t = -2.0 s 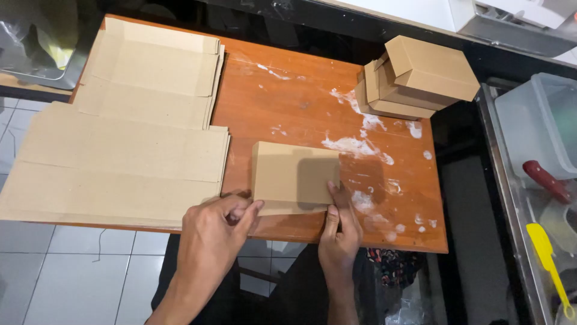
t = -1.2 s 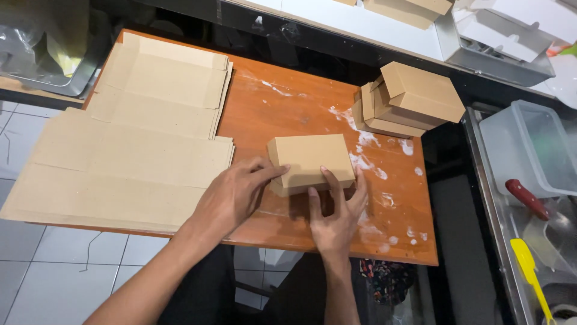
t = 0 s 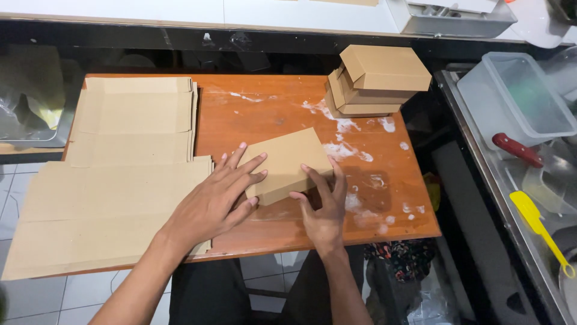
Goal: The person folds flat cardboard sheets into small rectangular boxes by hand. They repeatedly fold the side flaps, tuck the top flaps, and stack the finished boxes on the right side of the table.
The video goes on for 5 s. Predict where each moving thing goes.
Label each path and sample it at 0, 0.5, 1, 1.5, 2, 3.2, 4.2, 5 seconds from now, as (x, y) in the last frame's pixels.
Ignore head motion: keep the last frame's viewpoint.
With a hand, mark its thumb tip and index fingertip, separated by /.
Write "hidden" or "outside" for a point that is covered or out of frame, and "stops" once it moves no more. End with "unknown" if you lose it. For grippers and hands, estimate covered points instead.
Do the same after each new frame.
folded brown cardboard box: (284, 165) (285, 162) (285, 163) (287, 159) (298, 162) (414, 46) (407, 50) (407, 50)
brown cardboard box blank: (122, 176) (122, 176) (122, 176) (122, 176) (122, 176) (122, 176) (114, 178) (254, 192)
left hand: (258, 203)/(265, 181) (251, 193)/(272, 168) (258, 191)/(262, 158) (252, 184)/(252, 150) (266, 188)/(268, 159) (398, 68)/(394, 17) (63, 142)/(49, 146) (198, 161)/(186, 160)
right hand: (292, 190)/(305, 167) (297, 186)/(310, 165) (313, 185)/(317, 167) (320, 181)/(315, 165) (330, 184)/(330, 168) (436, 60)/(468, 27) (313, 197)/(310, 176) (381, 200)/(342, 186)

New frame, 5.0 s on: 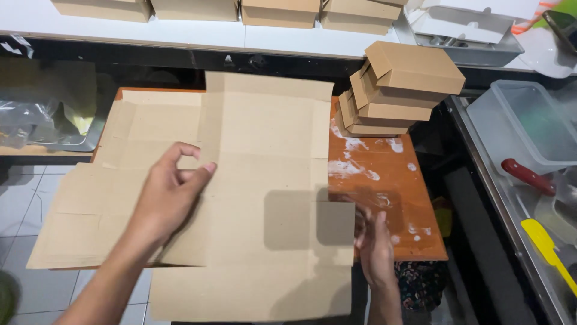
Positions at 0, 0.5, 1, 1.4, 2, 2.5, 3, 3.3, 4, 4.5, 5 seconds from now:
brown cardboard box blank: (261, 199) (288, 206) (293, 199) (293, 199) (288, 201) (289, 198) (294, 200) (294, 196) (294, 182) (285, 164) (287, 169)
left hand: (212, 165)/(202, 164) (197, 261)/(210, 297) (256, 274)/(250, 263) (258, 278)/(281, 257) (277, 287)/(259, 246) (267, 274)/(257, 240) (263, 285)/(232, 258) (243, 264)/(226, 216) (247, 215)/(242, 194) (260, 196)/(259, 164) (251, 202)/(260, 184)
right hand: (383, 213)/(347, 199) (346, 251)/(363, 230) (341, 268)/(351, 263) (305, 282)/(312, 260) (363, 253)/(360, 223) (328, 263)/(332, 242) (364, 256)/(379, 237) (363, 245)/(362, 225) (348, 221)/(350, 208) (336, 204)/(359, 176) (344, 216)/(346, 201)

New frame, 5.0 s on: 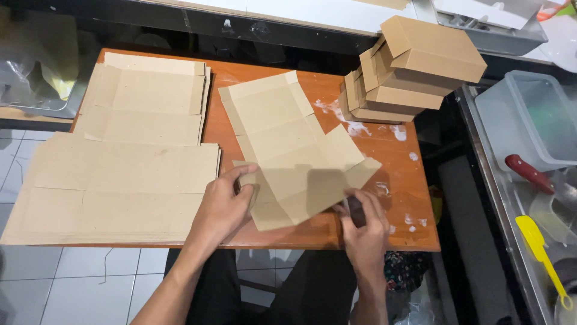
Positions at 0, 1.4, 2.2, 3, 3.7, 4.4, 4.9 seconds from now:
brown cardboard box blank: (287, 155) (291, 167) (283, 149) (296, 159) (295, 166) (296, 174) (303, 170)
left hand: (247, 190)/(257, 171) (259, 220)/(267, 203) (251, 198)/(277, 155) (280, 158)/(256, 128) (255, 136)/(241, 118) (253, 138)/(241, 159) (260, 133)/(271, 138)
right hand: (344, 209)/(348, 193) (333, 214)/(359, 183) (324, 178)/(334, 149) (347, 193)/(346, 186) (347, 200)/(350, 189) (348, 196)/(348, 188) (346, 195)/(346, 187)

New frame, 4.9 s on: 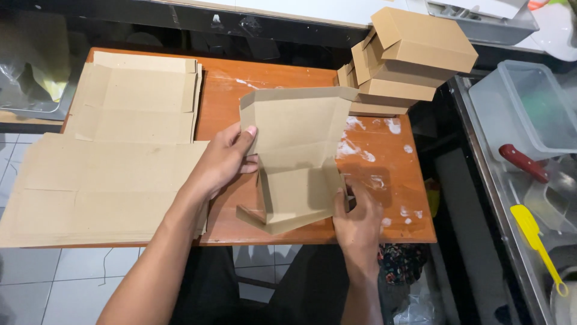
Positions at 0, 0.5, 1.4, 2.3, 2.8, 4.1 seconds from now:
brown cardboard box blank: (298, 164) (289, 159) (281, 182) (278, 188) (283, 209) (277, 218)
left hand: (253, 128)/(265, 134) (243, 114)/(251, 113) (217, 155)/(230, 138) (246, 176)/(252, 175) (255, 183)/(273, 171) (222, 211)/(229, 205)
right hand: (341, 189)/(342, 181) (338, 197)/(341, 177) (346, 189)/(343, 166) (341, 174)/(338, 163) (335, 175)/(332, 166) (335, 179)/(337, 165)

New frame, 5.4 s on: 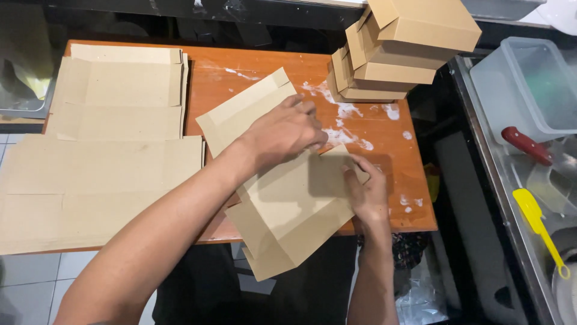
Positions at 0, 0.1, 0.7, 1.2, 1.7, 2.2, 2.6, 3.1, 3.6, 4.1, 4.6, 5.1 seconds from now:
brown cardboard box blank: (278, 176) (278, 176) (253, 173) (253, 188) (258, 187) (255, 187) (257, 199) (276, 184) (292, 181) (282, 157) (288, 166) (285, 164)
left hand: (319, 146)/(308, 147) (319, 155)/(311, 154) (255, 236)/(260, 211) (179, 140)/(168, 124) (183, 161)/(202, 152) (177, 173)/(191, 152) (200, 204)/(214, 167) (245, 216)/(257, 162) (240, 215)/(265, 162) (236, 185)/(250, 145) (229, 186)/(251, 155) (242, 184)/(251, 142)
right hand: (342, 169)/(343, 155) (337, 169)/(336, 157) (315, 168)/(314, 159) (313, 168)/(315, 152) (322, 162)/(320, 148) (311, 161)/(315, 151) (309, 178)/(311, 154) (327, 147)/(332, 141) (327, 146)/(330, 142) (289, 232)/(310, 164) (265, 201)/(301, 158) (266, 195)/(306, 155)

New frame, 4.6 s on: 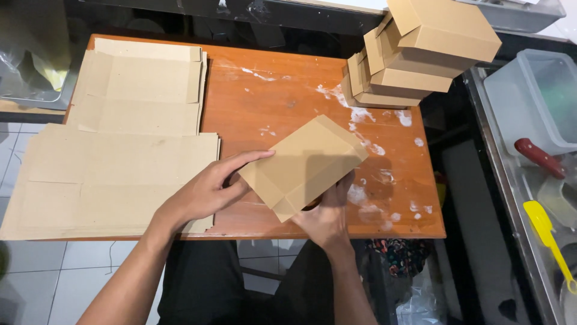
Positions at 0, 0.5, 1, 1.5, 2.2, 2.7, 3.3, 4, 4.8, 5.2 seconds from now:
brown cardboard box blank: (304, 168) (302, 167) (298, 162) (289, 157) (290, 147) (296, 152) (316, 138) outside (483, 1) (483, 1)
left hand: (246, 185)/(268, 156) (259, 184)/(270, 143) (244, 173)/(260, 155) (260, 188)/(258, 146) (257, 175)/(257, 140) (262, 178)/(257, 141) (274, 169)/(273, 143) (457, 0)/outside (92, 111)/(80, 106) (86, 102)/(66, 96)
right hand: (278, 202)/(316, 161) (280, 196)/(322, 158) (349, 175)/(350, 152) (325, 184)/(331, 164) (325, 173)/(336, 146) (326, 180)/(341, 164) (342, 186)/(374, 169) (520, 33)/outside (250, 130)/(248, 131) (269, 128)/(260, 126)

